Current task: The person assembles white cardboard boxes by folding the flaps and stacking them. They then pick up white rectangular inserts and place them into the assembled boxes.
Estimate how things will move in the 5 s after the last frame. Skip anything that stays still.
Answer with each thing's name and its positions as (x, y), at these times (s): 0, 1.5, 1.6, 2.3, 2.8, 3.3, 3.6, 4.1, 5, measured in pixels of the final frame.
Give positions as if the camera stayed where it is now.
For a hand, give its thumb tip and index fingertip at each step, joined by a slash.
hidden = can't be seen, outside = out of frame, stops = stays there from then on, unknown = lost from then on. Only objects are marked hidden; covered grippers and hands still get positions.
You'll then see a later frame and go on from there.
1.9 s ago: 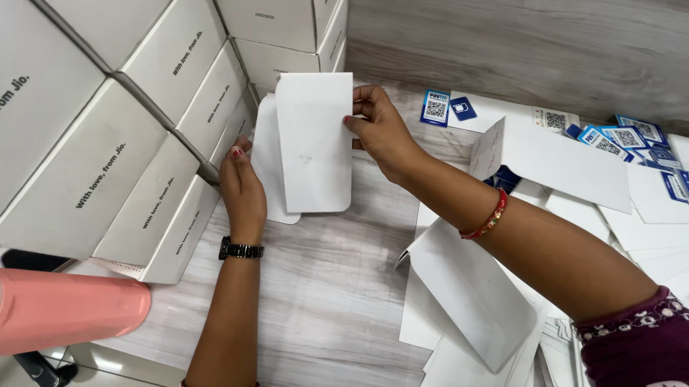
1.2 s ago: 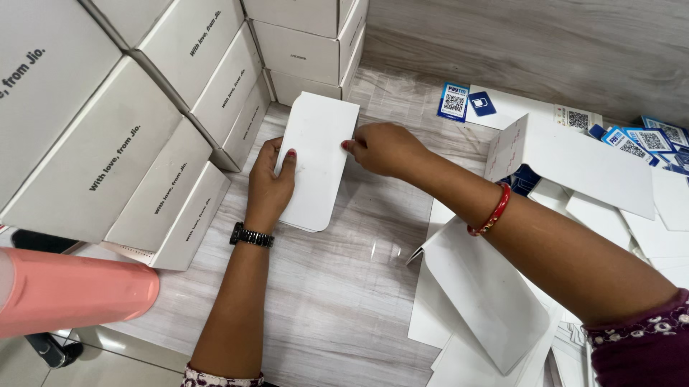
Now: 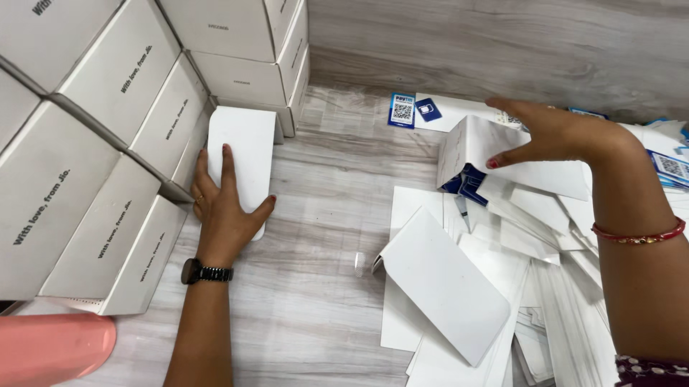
folded white card: (241, 167) (255, 238) (255, 238) hidden hidden hidden hidden hidden hidden
folded white card: (522, 161) (224, 167) (224, 163) (231, 189) (237, 183) (252, 174) (280, 176) stops
folded white card: (445, 285) (445, 285) (445, 285) (445, 285) (445, 285) (445, 285) (445, 285) (439, 256) (393, 220)
left hand: (276, 202)/(225, 146) (204, 164)/(219, 166) (202, 164)/(217, 166) (228, 176)/(225, 168) (290, 206)/(217, 146) (298, 190)/(236, 143) (302, 184)/(245, 141) (364, 247)/(357, 260) (396, 246)/(336, 182)
right hand: (484, 166)/(491, 105) (258, 128)/(261, 126) (260, 125)/(265, 125) (276, 180)/(293, 193) (305, 156)/(301, 149) (317, 152)/(314, 140) (406, 169)/(416, 162) (445, 221)/(460, 221) (402, 190)/(409, 198)

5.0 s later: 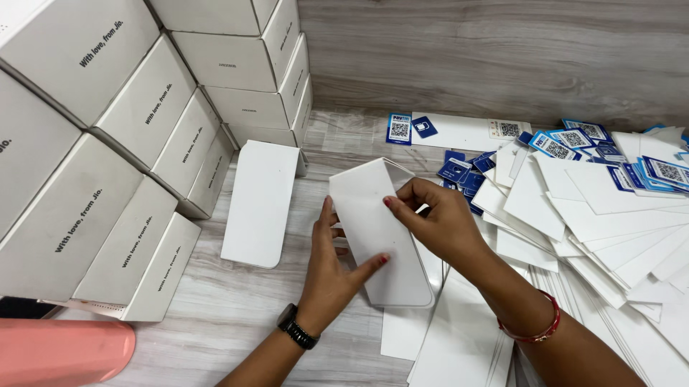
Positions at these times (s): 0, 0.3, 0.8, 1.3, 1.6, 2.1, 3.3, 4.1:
folded white card: (381, 234) (357, 242) (360, 252) (358, 253) (360, 253) (362, 254) (239, 177) (265, 191)
folded white card: hidden hidden hidden hidden hidden (373, 247) (395, 192) (375, 201)
left hand: (385, 259)/(327, 200) (370, 255)/(324, 196) (372, 271)/(338, 207) (371, 269)/(338, 213) (377, 273)/(341, 217) (376, 270)/(333, 210) (276, 192)/(200, 140) (290, 211)/(222, 163)
right hand: (388, 206)/(396, 213) (341, 239)/(347, 229) (360, 239)/(358, 220) (363, 254)/(351, 227) (368, 265)/(350, 231) (369, 265)/(350, 230) (398, 164)/(397, 171) (399, 169)/(390, 158)

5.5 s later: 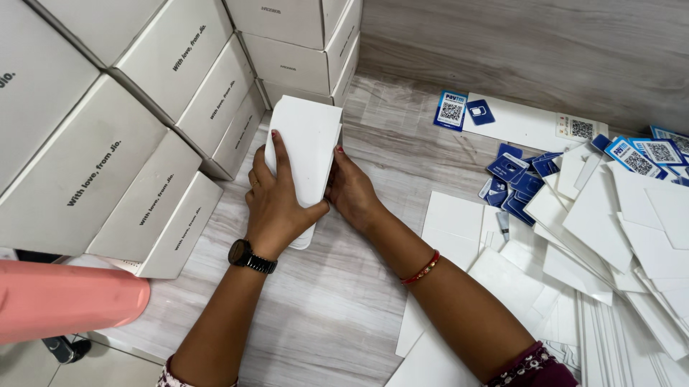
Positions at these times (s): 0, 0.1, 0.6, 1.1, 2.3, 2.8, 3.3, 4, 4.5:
folded white card: (304, 161) (298, 158) (284, 158) (288, 147) stops
bunch of blue QR cards: hidden hidden hidden hidden outside outside outside (506, 198) (501, 195)
left hand: (326, 207)/(271, 133) (322, 202)/(268, 134) (306, 212)/(255, 133) (307, 196)/(270, 136) (329, 185)/(341, 152) (379, 213)/(389, 184) (429, 222)/(430, 177) (504, 223)/(507, 172) (497, 212)/(507, 175)
right hand: (339, 145)/(318, 146) (331, 150)/(317, 143) (320, 165)/(322, 135) (313, 167)/(327, 126) (323, 181)/(313, 163) (475, 211)/(477, 174) outside outside outside

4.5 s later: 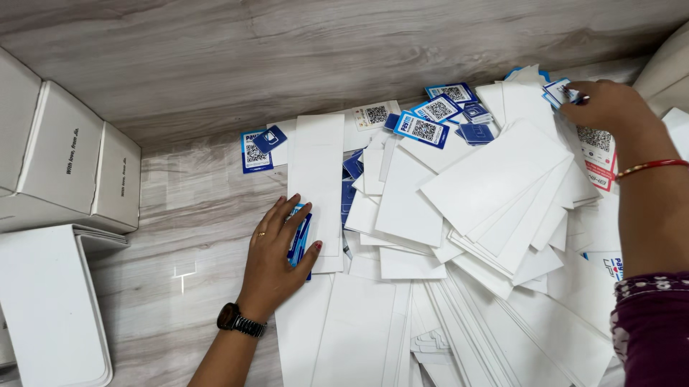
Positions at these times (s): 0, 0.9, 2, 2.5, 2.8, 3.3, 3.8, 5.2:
bunch of blue QR cards: (299, 239) (286, 233) (298, 253) (327, 302) stops
blue Paytm QR card: (562, 94) (447, 112) (305, 234) (311, 327) stops
small cluster of blue QR cards: (423, 128) (423, 128) (353, 173) (310, 192) (316, 198) (343, 227) (342, 239) (342, 239)
long white rectangular inserts: (318, 188) (318, 188) (318, 188) (318, 188) (293, 168) (315, 126) (229, 186) (189, 218)
left hand: (319, 245)/(309, 207) (294, 234)/(264, 185) (294, 223)/(283, 192) (293, 221)/(284, 196) (316, 245)/(306, 211) (308, 242)/(315, 237) (209, 235)/(204, 208) (230, 238)/(173, 225)
right hand: (562, 110)/(573, 85) (547, 72)/(511, 77) (385, 152)/(392, 117) (339, 171)/(340, 166) (303, 145)/(323, 138) (341, 95)/(344, 90) (259, 172)/(264, 164) (232, 249)/(219, 219)

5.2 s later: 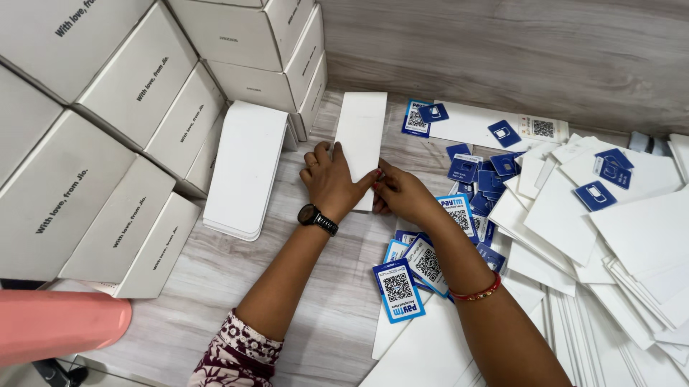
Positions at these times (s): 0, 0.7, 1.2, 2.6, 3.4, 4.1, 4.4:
long white rectangular inserts: (358, 145) (332, 133) stops
long white rectangular inserts: hidden hidden hidden (502, 198) (450, 225) (453, 220) (444, 161)
glossy white rectangular inserts: hidden hidden hidden hidden (604, 210) (597, 232) (597, 232)
left hand: (376, 176)/(337, 148) (349, 156)/(317, 139) (352, 157)/(351, 134) (430, 184)/(454, 190) (440, 211)/(447, 201) (443, 207)/(446, 197) (425, 175)/(426, 150)
right hand: (374, 185)/(371, 158) (365, 185)/(369, 170) (368, 184)/(368, 168) (460, 260)/(463, 226) (534, 260)/(585, 212) (433, 312)/(440, 254) (476, 249)/(500, 202)

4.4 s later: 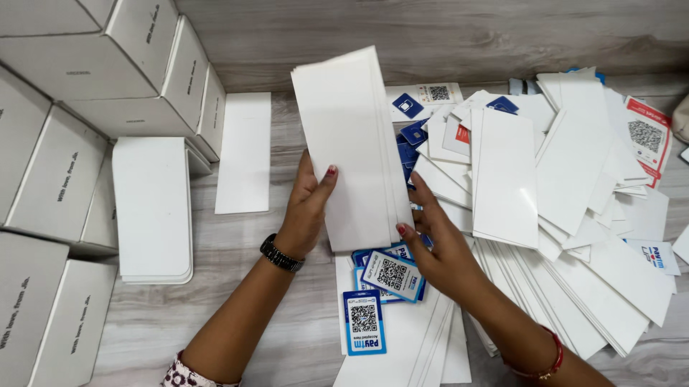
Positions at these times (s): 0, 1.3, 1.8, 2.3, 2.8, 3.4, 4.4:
long white rectangular inserts: (350, 151) (296, 139) (250, 159) (234, 147) stops
left hand: (335, 169)/(332, 142) (269, 149)/(288, 176) (260, 174)/(238, 185) (280, 211)/(241, 170) (272, 222)/(235, 170) (270, 225)/(233, 178) (259, 215)/(236, 175)
right hand: (400, 228)/(411, 177) (331, 182)/(329, 169) (279, 182)/(282, 176) (273, 174)/(272, 145) (265, 195)/(272, 146) (262, 226)/(267, 153) (266, 221)/(269, 151)

